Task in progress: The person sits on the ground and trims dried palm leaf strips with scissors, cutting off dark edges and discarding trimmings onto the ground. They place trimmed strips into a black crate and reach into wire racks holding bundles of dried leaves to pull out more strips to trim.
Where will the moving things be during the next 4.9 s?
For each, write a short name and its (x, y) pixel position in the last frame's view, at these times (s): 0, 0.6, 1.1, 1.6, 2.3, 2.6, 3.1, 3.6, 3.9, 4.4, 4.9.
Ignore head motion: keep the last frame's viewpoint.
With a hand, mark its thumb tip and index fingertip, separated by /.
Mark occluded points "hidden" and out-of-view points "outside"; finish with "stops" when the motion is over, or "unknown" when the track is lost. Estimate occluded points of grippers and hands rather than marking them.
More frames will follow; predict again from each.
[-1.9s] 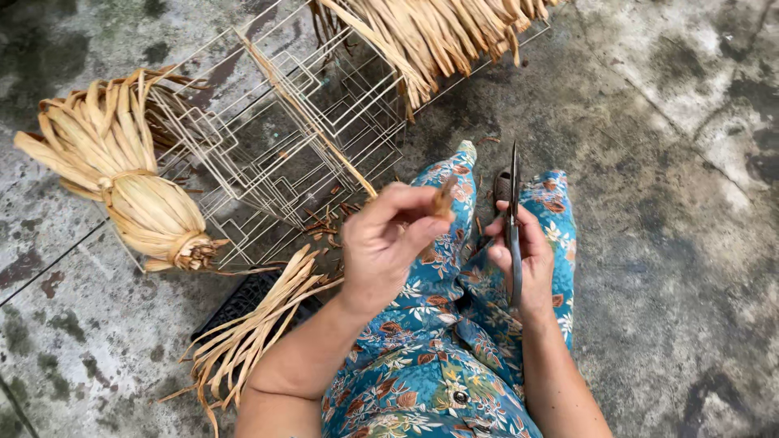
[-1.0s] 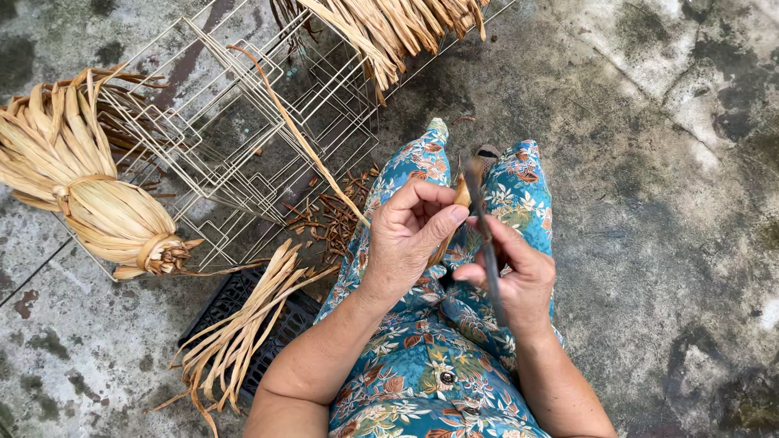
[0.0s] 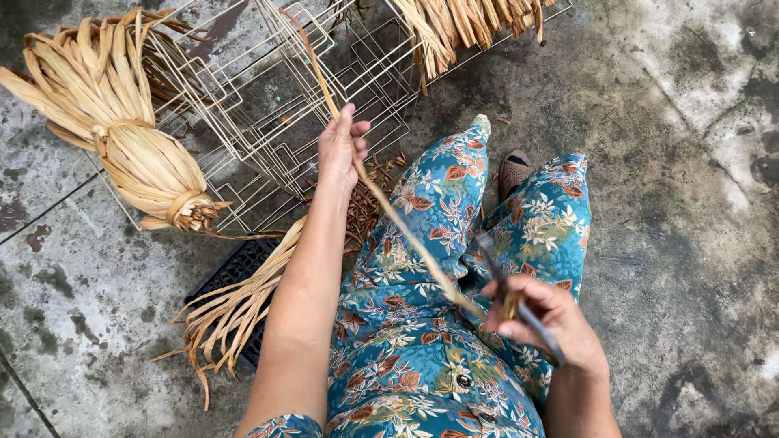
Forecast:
large dark metal scissors: (517, 304) (525, 251) (538, 226) (553, 219) (559, 198) (553, 192) (549, 179) (549, 177) (542, 179) (544, 235) (533, 252)
dried leaf strip: (387, 207) (391, 273) (396, 300) (406, 264) (91, 284) (220, 274) hidden hidden hidden hidden hidden
dried leaf strip: hidden hidden hidden hidden hidden hidden hidden hidden (418, 6) (405, 186) (411, 210)
left hand: (350, 107)/(358, 104) (438, 224)/(468, 198) (421, 247)/(454, 232) (479, 299)/(485, 247) (110, 293)/(103, 260) (244, 276)/(228, 240) (413, 91)/(419, 72) (439, 29)/(445, 19) (463, 65)/(472, 41) (500, 205)/(506, 183) (508, 222)/(506, 212)
right hand: (500, 330)/(493, 289) (519, 277)/(506, 237) (531, 251)/(519, 227) (516, 242)/(529, 213) (544, 208)/(539, 192) (541, 206)/(535, 191) (537, 188)/(530, 175) (533, 190)/(527, 175) (530, 189)/(523, 175) (506, 259)/(541, 203) (489, 275)/(536, 220)

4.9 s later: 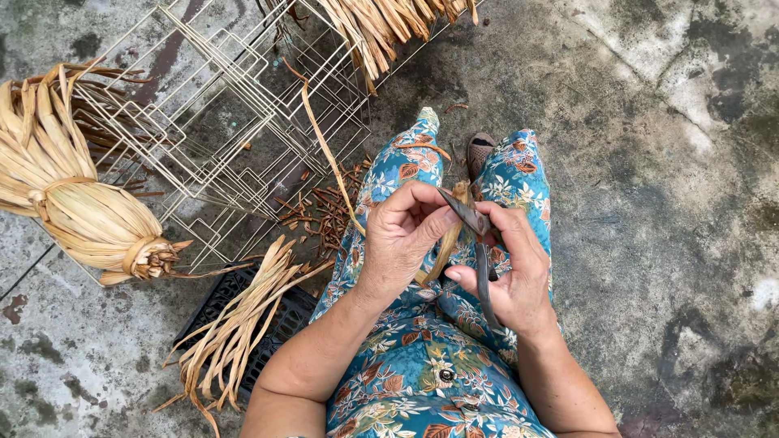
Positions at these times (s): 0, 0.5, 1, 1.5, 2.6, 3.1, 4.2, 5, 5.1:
large dark metal scissors: (481, 241) (500, 228) (533, 212) (493, 287) (475, 202) (468, 140) (467, 136) stops
dried leaf strip: (355, 221) (356, 226) (376, 237) (352, 265) (410, 303) (192, 267) hidden hidden hidden
white wire frame stack: (225, 128) (225, 128) (225, 128) (225, 128) (225, 128) (225, 128) (224, 129) (189, 128) (177, 124)
tied bundle of dried leaves: (63, 189) (63, 189) (63, 189) (63, 189) (63, 189) (63, 189) (63, 189) outside outside
left hand: (453, 215)/(449, 205) (455, 209)/(454, 196) (339, 160)/(295, 144) (330, 124)/(338, 106) (414, 271)/(395, 214) (213, 295)/(205, 265) (170, 142)/(168, 148) (92, 133)/(95, 129) (70, 123)/(77, 121)
right hand: (443, 272)/(479, 208) (460, 257)/(483, 211) (493, 243)/(504, 208) (474, 306)/(459, 248) (452, 237)/(452, 207) (451, 157)/(449, 140) (452, 149)/(452, 139) stops

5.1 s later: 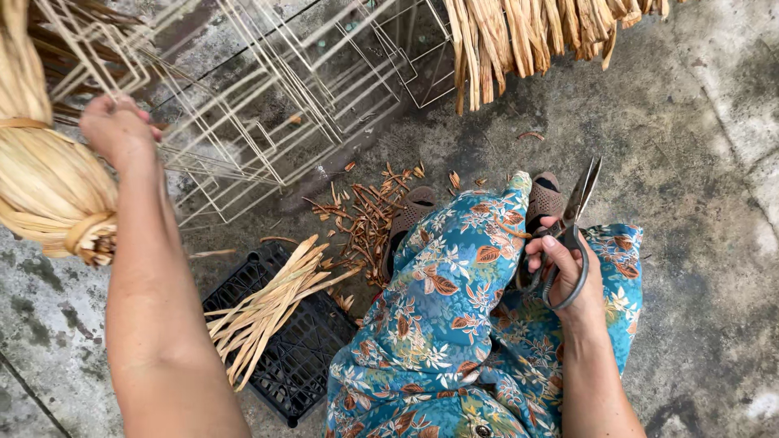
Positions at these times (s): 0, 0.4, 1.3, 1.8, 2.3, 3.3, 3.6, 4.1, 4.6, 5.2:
large dark metal scissors: (568, 226) (562, 220) (595, 239) (629, 221) (648, 203) (634, 131) (635, 141) (648, 163) (660, 172) (685, 204)
white wire frame stack: (231, 85) (201, 83) (194, 40) stops
tied bundle of dried leaves: (30, 146) (52, 167) (48, 158) stops
white wire rack: (444, 61) (444, 61) (444, 61) (432, 51) (418, 42) (418, 42) (418, 42) (437, 47) (441, 37) (451, 62)
loose pile of dried leaf strips: (542, 30) (542, 30) (542, 30) (519, 20) outside outside outside outside outside (568, 3)
left hand: (122, 89)/(130, 89) (76, 40)/(75, 28) (407, 85)/(404, 72) (453, 18)/(440, 13) (546, 207)/(547, 192) (350, 189)/(346, 208) (419, 13)/(426, 23) (453, 30)/(461, 38) (470, 51)/(473, 59) (476, 92)/(479, 97)
right hand: (546, 238)/(545, 221) (544, 230)/(543, 215) (574, 244)/(574, 225) (610, 228)/(602, 210) (632, 203)/(623, 188) (627, 139)/(610, 130) (631, 147)/(614, 137) (639, 163)/(626, 152) (651, 169)/(638, 159) (680, 198)/(667, 186)

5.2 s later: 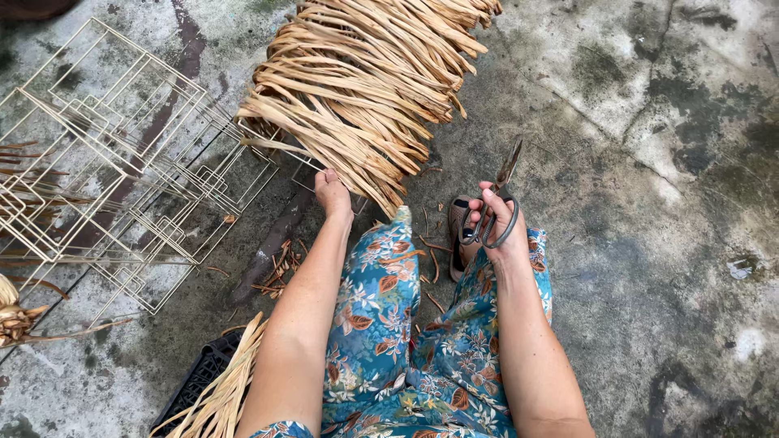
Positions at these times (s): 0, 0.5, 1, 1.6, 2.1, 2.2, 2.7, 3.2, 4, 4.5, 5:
large dark metal scissors: (497, 191) (511, 216) (512, 227) (538, 258) (527, 260) (524, 262) (513, 290) (493, 305) (520, 346) (525, 353) (543, 350)
dried leaf strip: hidden hidden hidden hidden hidden hidden hidden (211, 334) (391, 389) (441, 382) (440, 380)
white wire rack: (329, 140) (322, 165) (306, 194) (276, 233) (257, 262) (247, 269) (228, 273) stops
loose pile of dried leaf strips: (365, 83) (355, 119) (343, 152) (320, 202) (315, 229) (315, 235) (305, 225) stops
left hand: (326, 159)/(333, 162) (324, 195)/(332, 197) (301, 233)/(312, 234) (258, 276)/(270, 280) (246, 294)/(253, 288) (240, 304)/(242, 299) (288, 307)/(290, 302) (206, 337)/(198, 331) (415, 406)/(406, 370) (428, 379)/(431, 367) (426, 381)/(434, 365)
right hand: (487, 188)/(483, 181) (501, 208)/(498, 199) (499, 219)/(497, 209) (524, 260)/(523, 241) (517, 269)/(513, 251) (515, 273)/(511, 256) (504, 300)/(501, 281) (474, 322)/(476, 293) (458, 376)/(491, 325) (462, 377)/(496, 328) (475, 374)/(511, 326)

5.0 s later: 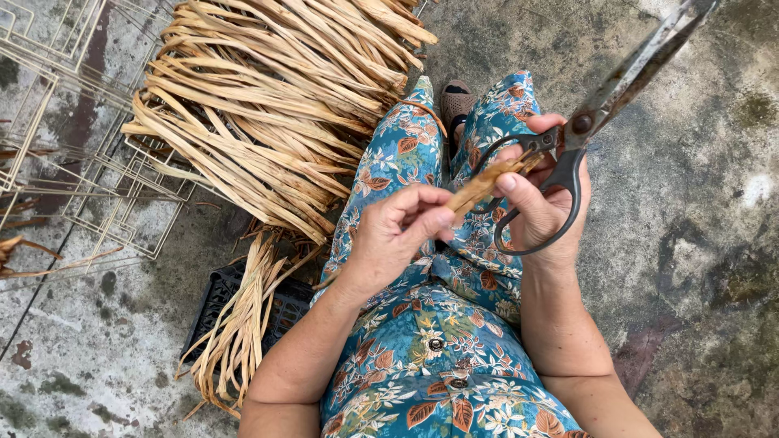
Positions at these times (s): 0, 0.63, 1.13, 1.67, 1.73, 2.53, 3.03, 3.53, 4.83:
large dark metal scissors: (577, 131) (518, 238) (595, 211) (583, 192) (581, 196) (545, 213) (492, 221) (489, 221) (622, 188)
dried leaf strip: (460, 204) (451, 196) (503, 198) (501, 221) (501, 222) (460, 231) (456, 234) (451, 232) (427, 217)
left hand: (445, 210)/(452, 195) (451, 200)/(452, 191) (498, 204)/(501, 191) (497, 230)/(495, 204) (496, 232)/(494, 204) (472, 206)/(472, 194) (467, 202)/(465, 194) (467, 204)/(466, 196) (365, 210)/(384, 211)
right hand: (501, 180)/(535, 124) (497, 276)/(504, 206) (546, 245)/(568, 200) (515, 216)/(552, 170) (515, 220)/(551, 173) (496, 245)/(522, 170) (459, 261)/(489, 195) (460, 259)/(479, 200) (531, 208)/(579, 170)

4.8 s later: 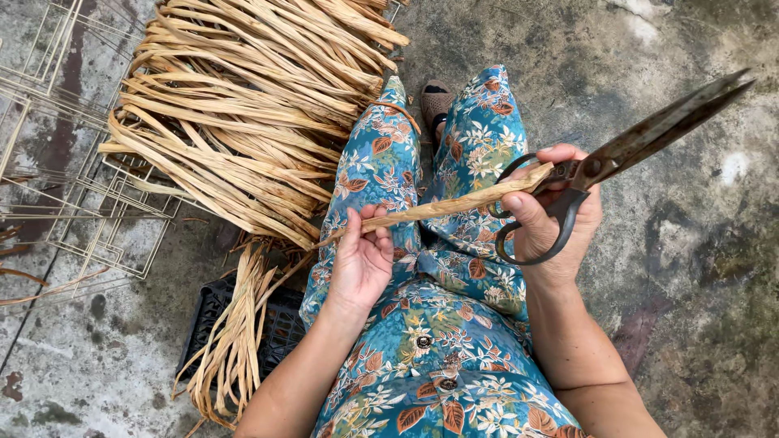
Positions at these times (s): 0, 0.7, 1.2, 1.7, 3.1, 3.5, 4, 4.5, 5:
large dark metal scissors: (589, 170) (703, 177) (559, 224) (442, 217) (480, 168) (479, 156) (475, 173) (472, 185) (466, 200)
dried leaf strip: (408, 214) (479, 187) (407, 232) (405, 232) (432, 188) (149, 322) hidden hidden hidden
dried leaf strip: hidden hidden hidden hidden hidden hidden hidden (174, 235) (314, 226)
left hand: (348, 213)/(367, 212) (247, 231)/(261, 224) (338, 223)/(324, 179) (382, 218)/(357, 168) (423, 187)/(421, 175) (144, 338)/(138, 330) (254, 231)/(245, 234) (180, 238)/(196, 234) (304, 229)/(319, 215)
right hand: (504, 196)/(548, 156) (674, 150)/(703, 136) (517, 229)/(546, 171) (425, 256)/(429, 201) (474, 194)/(474, 153) (462, 189)/(464, 157) (455, 206)/(458, 172) (455, 215)/(454, 183) (434, 238)/(446, 186)

